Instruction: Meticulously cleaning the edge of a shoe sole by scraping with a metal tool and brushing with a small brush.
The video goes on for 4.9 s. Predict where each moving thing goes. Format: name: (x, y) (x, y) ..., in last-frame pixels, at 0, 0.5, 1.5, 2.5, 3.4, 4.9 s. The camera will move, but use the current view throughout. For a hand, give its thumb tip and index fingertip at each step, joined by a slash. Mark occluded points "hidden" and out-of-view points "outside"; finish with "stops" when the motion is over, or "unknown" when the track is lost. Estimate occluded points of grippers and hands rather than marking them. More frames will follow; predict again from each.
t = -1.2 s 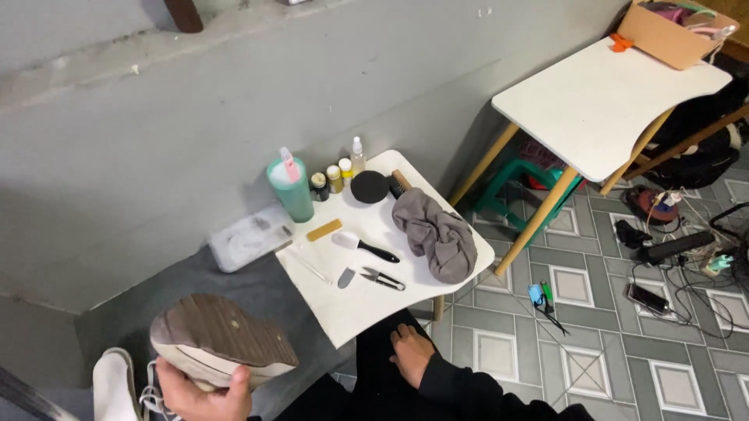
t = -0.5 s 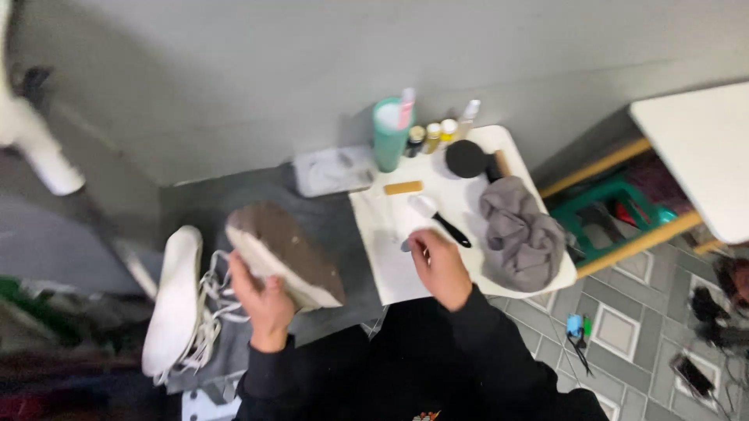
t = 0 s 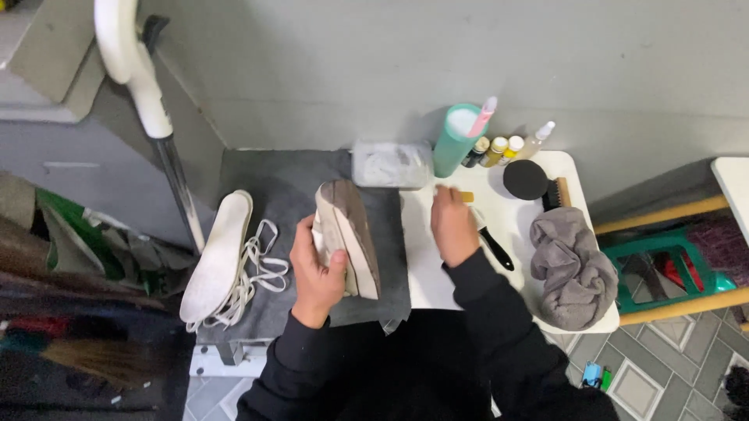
beige sneaker with brown sole: (346, 239) (353, 241) (357, 275) stops
small white toothbrush: (432, 194) (424, 167) (422, 249) (399, 298) (385, 325) (398, 299)
left hand: (339, 252)/(325, 219) (366, 254)/(336, 211) (369, 220)/(346, 239) (374, 227)/(345, 235) stops
right hand: (437, 200)/(437, 189) (442, 180)/(438, 177) (440, 257)/(427, 247) (411, 306)/(408, 311) (405, 325)/(403, 326) (415, 295)/(413, 301)

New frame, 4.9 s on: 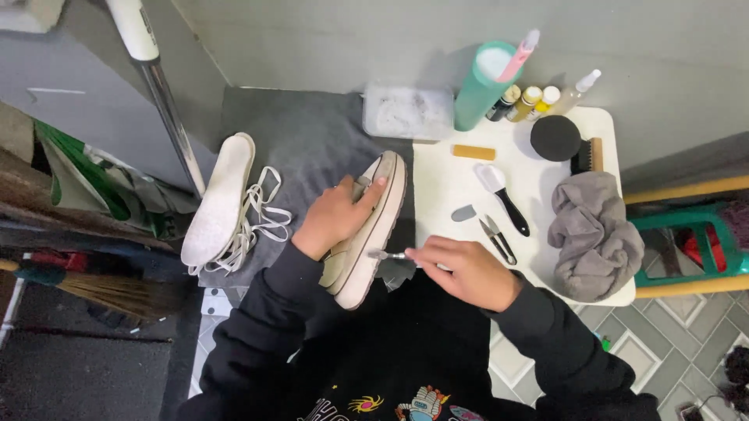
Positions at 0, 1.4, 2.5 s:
small white toothbrush: (404, 256) (428, 196) (421, 183)
right hand: (423, 253)/(420, 259) (439, 210)/(430, 213) (438, 188)/(432, 191)

